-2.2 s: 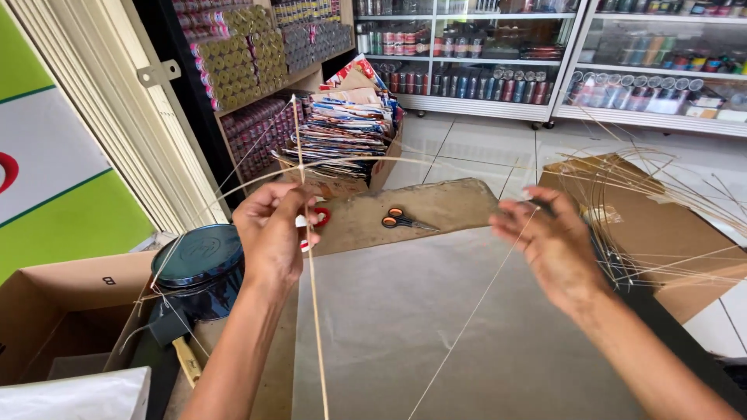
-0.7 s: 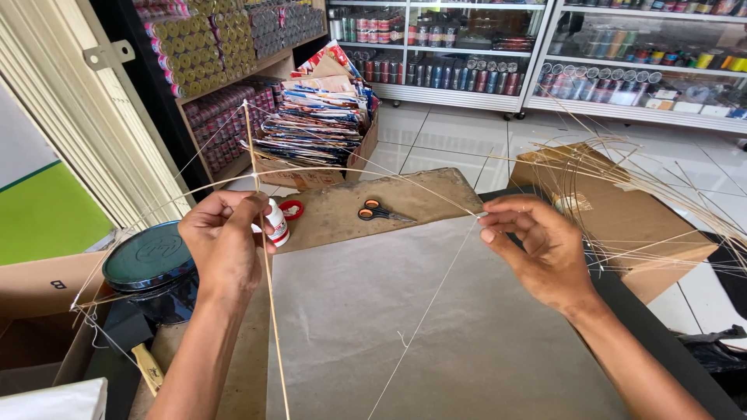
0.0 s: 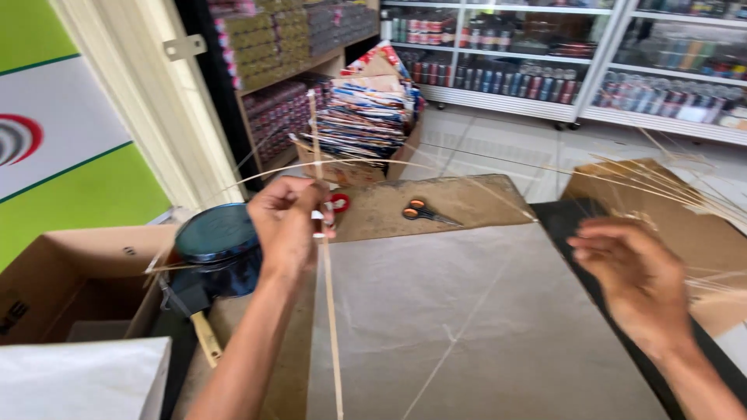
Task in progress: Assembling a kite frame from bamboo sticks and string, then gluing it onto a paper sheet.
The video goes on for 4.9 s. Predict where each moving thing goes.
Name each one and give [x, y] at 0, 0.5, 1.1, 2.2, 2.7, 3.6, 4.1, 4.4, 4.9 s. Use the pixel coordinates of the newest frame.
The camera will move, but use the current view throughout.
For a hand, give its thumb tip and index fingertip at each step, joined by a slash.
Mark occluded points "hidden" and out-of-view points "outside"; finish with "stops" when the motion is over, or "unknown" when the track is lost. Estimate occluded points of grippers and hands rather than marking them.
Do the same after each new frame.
bamboo and string kite frame: [324, 233] [309, 200] [338, 152] [404, 257] [409, 264] stops
left hand: [321, 190]/[324, 195] [303, 146]/[308, 148] [322, 78]/[334, 84] [402, 229]/[408, 227] [409, 236]/[416, 229] [408, 239]/[417, 232] stops
right hand: [581, 254]/[582, 237] [654, 254]/[677, 236] [629, 232]/[643, 217] [433, 196]/[409, 174] [426, 188]/[414, 148] [455, 206]/[416, 187] [456, 179]/[418, 148] [459, 208]/[410, 188] [469, 236]/[410, 230]

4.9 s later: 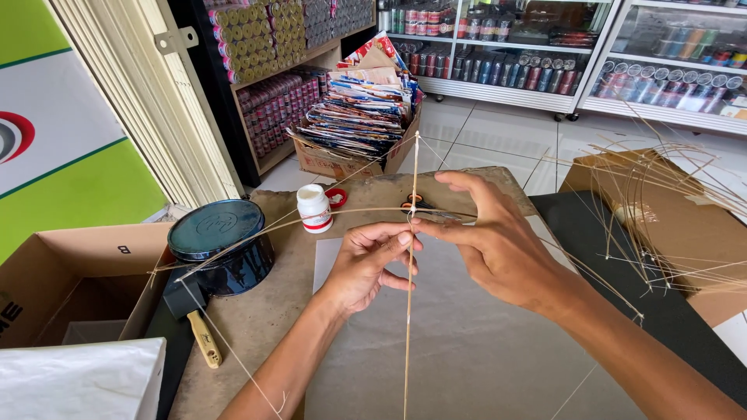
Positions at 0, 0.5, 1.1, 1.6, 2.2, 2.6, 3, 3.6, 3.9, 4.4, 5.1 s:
bamboo and string kite frame: [411, 259] [414, 258] [412, 257] [408, 256] [397, 253] [394, 248] [395, 249] [389, 248] [388, 246] [393, 251] [381, 243]
left hand: [410, 237]/[421, 229] [402, 229]/[408, 205] [383, 209]/[393, 197] [380, 206]/[388, 197] [368, 200]/[375, 192] [364, 197]/[370, 187] [364, 198]/[371, 188] [359, 196]/[367, 186] [358, 194]/[366, 186] [363, 198]/[370, 190] [349, 189]/[356, 182]
right hand: [472, 232]/[412, 225] [473, 222]/[417, 216] [476, 237]/[410, 222] [478, 259]/[407, 240] [449, 294]/[395, 294] [430, 317]/[397, 315] [442, 272]/[394, 248] [438, 317]/[389, 320] [443, 373]/[395, 388] [449, 254]/[387, 239] [447, 385]/[386, 382]

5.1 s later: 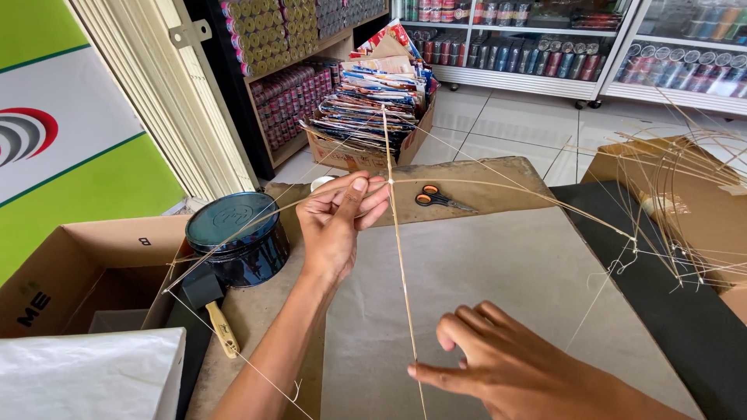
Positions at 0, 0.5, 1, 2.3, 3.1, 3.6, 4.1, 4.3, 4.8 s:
bamboo and string kite frame: [397, 236] [387, 229] [373, 217] [365, 214] [369, 215] [368, 216] [365, 214] [367, 214] [380, 215]
left hand: [365, 180]/[372, 172] [350, 174]/[355, 163] [331, 157]/[337, 150] [325, 158]/[330, 149] [330, 161]/[334, 153] [329, 159]/[332, 152] [323, 158]/[332, 151] [324, 159]/[333, 152] [341, 162]/[349, 155]
right hand: [465, 380]/[403, 376] [618, 263]/[644, 250] [364, 219]/[364, 190] [311, 182]/[317, 183] [332, 196]/[331, 188] [337, 197]/[328, 173] [580, 167]/[597, 149] [675, 139]/[690, 124] [436, 268]/[426, 222]

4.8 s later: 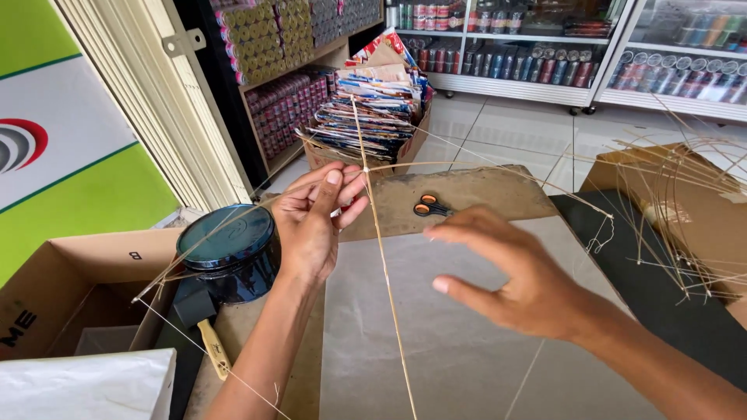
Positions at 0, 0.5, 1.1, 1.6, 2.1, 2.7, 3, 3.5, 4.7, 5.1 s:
bamboo and string kite frame: [377, 229] [373, 229] [374, 230] [371, 230] [375, 232] [372, 233] [371, 231] [370, 232] [395, 224] [395, 228]
left hand: [336, 174]/[344, 167] [333, 172]/[341, 166] [334, 173]/[341, 167] [333, 173]/[339, 167] [337, 174]/[344, 168] [334, 175]/[341, 169] [333, 174]/[340, 168] [333, 175]/[339, 169] [359, 167]/[367, 161] [361, 171]/[367, 165]
right hand: [437, 284]/[426, 236] [406, 306]/[380, 249] [417, 332]/[384, 302] [418, 349]/[383, 323] [410, 337]/[379, 286] [411, 347]/[376, 297] [416, 362]/[380, 317] [420, 402]/[383, 354] outside/[415, 408] [437, 419]/[400, 332]

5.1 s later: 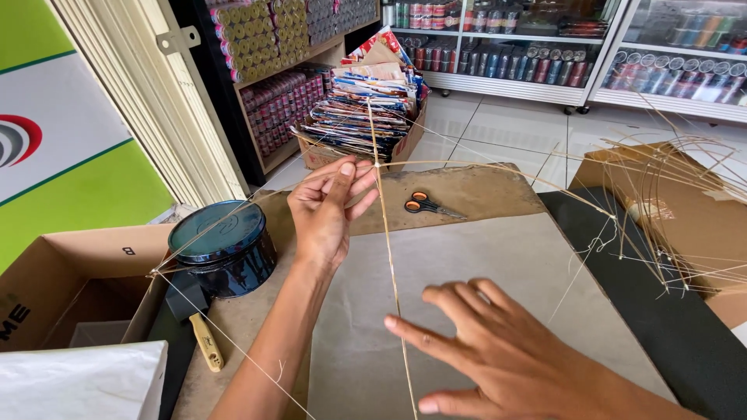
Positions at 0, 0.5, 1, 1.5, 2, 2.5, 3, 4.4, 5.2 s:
bamboo and string kite frame: [384, 222] [381, 223] [380, 221] [381, 222] [373, 228] [373, 226] [368, 223] stops
left hand: [351, 165]/[357, 159] [347, 166]/[354, 160] [345, 164]/[352, 159] [346, 165]/[353, 158] [337, 169]/[344, 166] [337, 166]/[345, 162] [331, 165]/[337, 162] [327, 158]/[331, 151] [328, 163]/[331, 157]
right hand: [420, 404]/[386, 321] [430, 416]/[392, 349] outside/[398, 400] outside/[437, 407] outside/[407, 377] [417, 415]/[382, 377] outside/[419, 385] [375, 254]/[392, 204] [334, 219]/[352, 164]

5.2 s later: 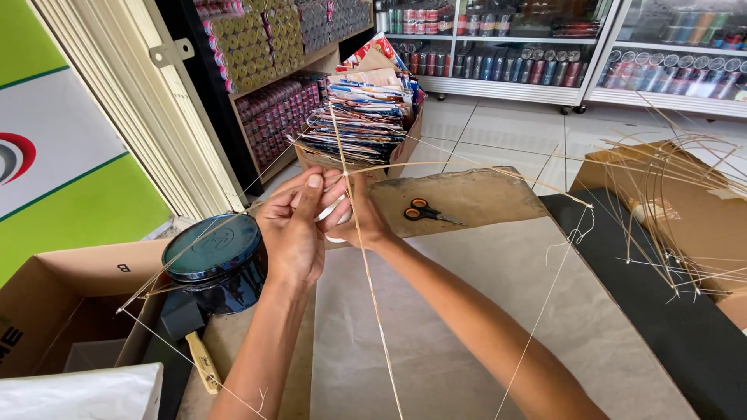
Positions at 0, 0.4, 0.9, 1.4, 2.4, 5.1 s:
bamboo and string kite frame: [358, 233] [366, 235] [384, 239] [382, 239] [377, 236] [380, 227]
white glue jar with red label: [334, 222] [391, 204] [403, 202] stops
left hand: [318, 176]/[321, 168] [327, 178]/[331, 171] [347, 184]/[351, 176] [346, 184]/[349, 176] [335, 181]/[342, 172] [332, 167]/[335, 160]
right hand: [327, 231]/[344, 173] [383, 219]/[401, 162] [394, 221]/[411, 165] [400, 212]/[402, 190] [431, 416]/[445, 389] unknown

